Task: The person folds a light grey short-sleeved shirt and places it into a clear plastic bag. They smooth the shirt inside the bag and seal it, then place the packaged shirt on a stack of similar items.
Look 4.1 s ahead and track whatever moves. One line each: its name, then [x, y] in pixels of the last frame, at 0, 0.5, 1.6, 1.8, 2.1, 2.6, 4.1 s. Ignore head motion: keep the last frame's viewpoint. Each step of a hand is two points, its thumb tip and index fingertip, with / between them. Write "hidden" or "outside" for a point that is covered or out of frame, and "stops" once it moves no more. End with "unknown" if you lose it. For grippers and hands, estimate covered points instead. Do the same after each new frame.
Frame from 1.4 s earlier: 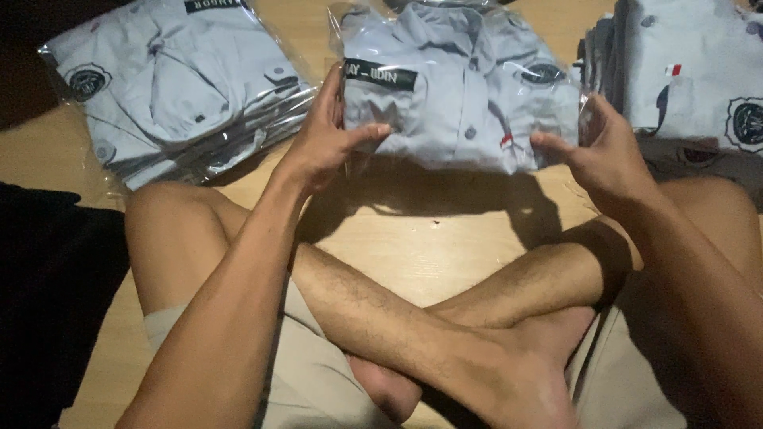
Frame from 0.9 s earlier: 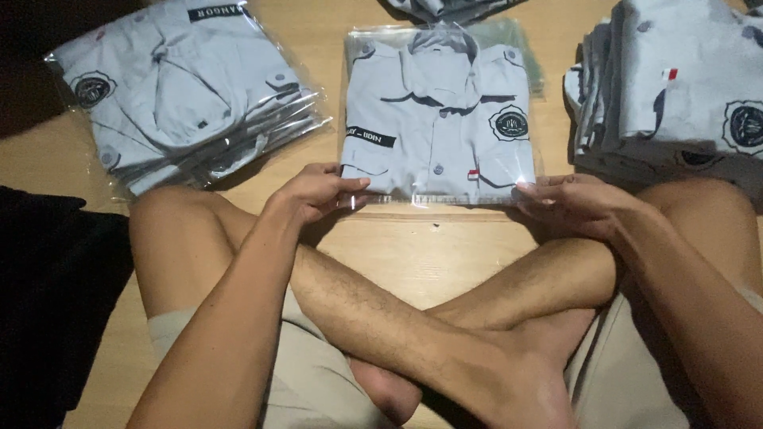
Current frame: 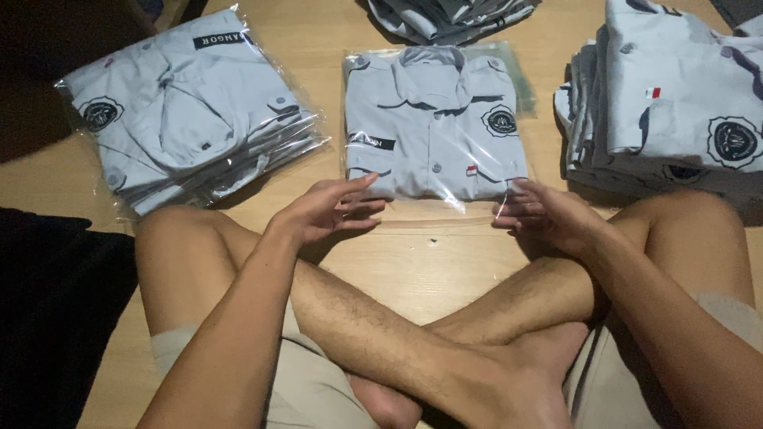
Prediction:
left hand: [377, 174]/[374, 186] [429, 183]/[397, 118] [401, 180]/[362, 160] [394, 192]/[355, 152] [392, 193]/[360, 157] [390, 203]/[363, 161] [387, 149]/[377, 140]
right hand: [510, 184]/[511, 200] [519, 180]/[513, 191] [474, 169]/[472, 179] [456, 156]/[455, 166] [469, 155]/[471, 162] [472, 162]/[474, 166] [487, 160]/[483, 138]

